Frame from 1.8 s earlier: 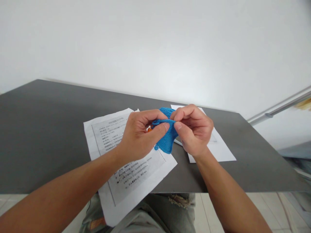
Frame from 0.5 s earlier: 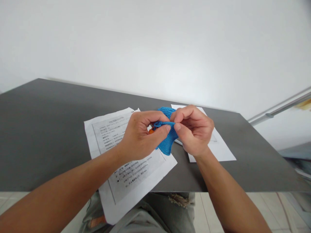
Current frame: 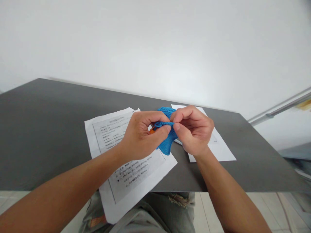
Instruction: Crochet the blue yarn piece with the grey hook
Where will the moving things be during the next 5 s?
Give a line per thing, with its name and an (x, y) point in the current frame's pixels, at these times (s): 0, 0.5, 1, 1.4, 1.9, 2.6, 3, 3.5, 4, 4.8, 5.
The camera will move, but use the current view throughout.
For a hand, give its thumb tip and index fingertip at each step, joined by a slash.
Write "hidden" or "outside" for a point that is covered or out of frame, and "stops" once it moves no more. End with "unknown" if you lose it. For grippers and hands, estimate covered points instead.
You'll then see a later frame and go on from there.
round blue crocheted piece: (166, 137) (166, 137) (166, 137) (166, 136) (167, 132) (168, 132) (173, 132) (170, 132) stops
left hand: (168, 126)/(167, 136) (167, 127)/(166, 136) (166, 127)/(165, 137) (168, 124)/(167, 131) (166, 116)/(163, 130) (166, 111)/(164, 128) (173, 120)/(171, 130) (167, 117)/(168, 126) (167, 117)/(167, 128) stops
right hand: (171, 125)/(174, 126) (171, 125)/(174, 126) (169, 126)/(173, 125) (170, 125)/(174, 126) (174, 120)/(178, 123) (175, 118)/(179, 120) (179, 117)/(183, 119) (176, 118)/(180, 120) (176, 119)/(180, 121) stops

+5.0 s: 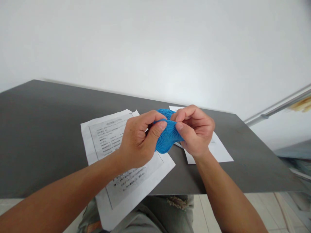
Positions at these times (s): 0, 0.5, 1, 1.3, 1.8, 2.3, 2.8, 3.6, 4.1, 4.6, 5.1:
left hand: (165, 122)/(166, 131) (166, 121)/(166, 131) (167, 122)/(166, 132) (166, 122)/(166, 132) (166, 123)/(167, 133) (170, 120)/(166, 134) (169, 117)/(163, 134) stops
right hand: (172, 123)/(177, 124) (172, 123)/(176, 125) (172, 123)/(177, 124) (172, 123)/(176, 127) (171, 124)/(175, 126) (171, 123)/(175, 127) (170, 124)/(174, 127) (169, 125)/(172, 127) stops

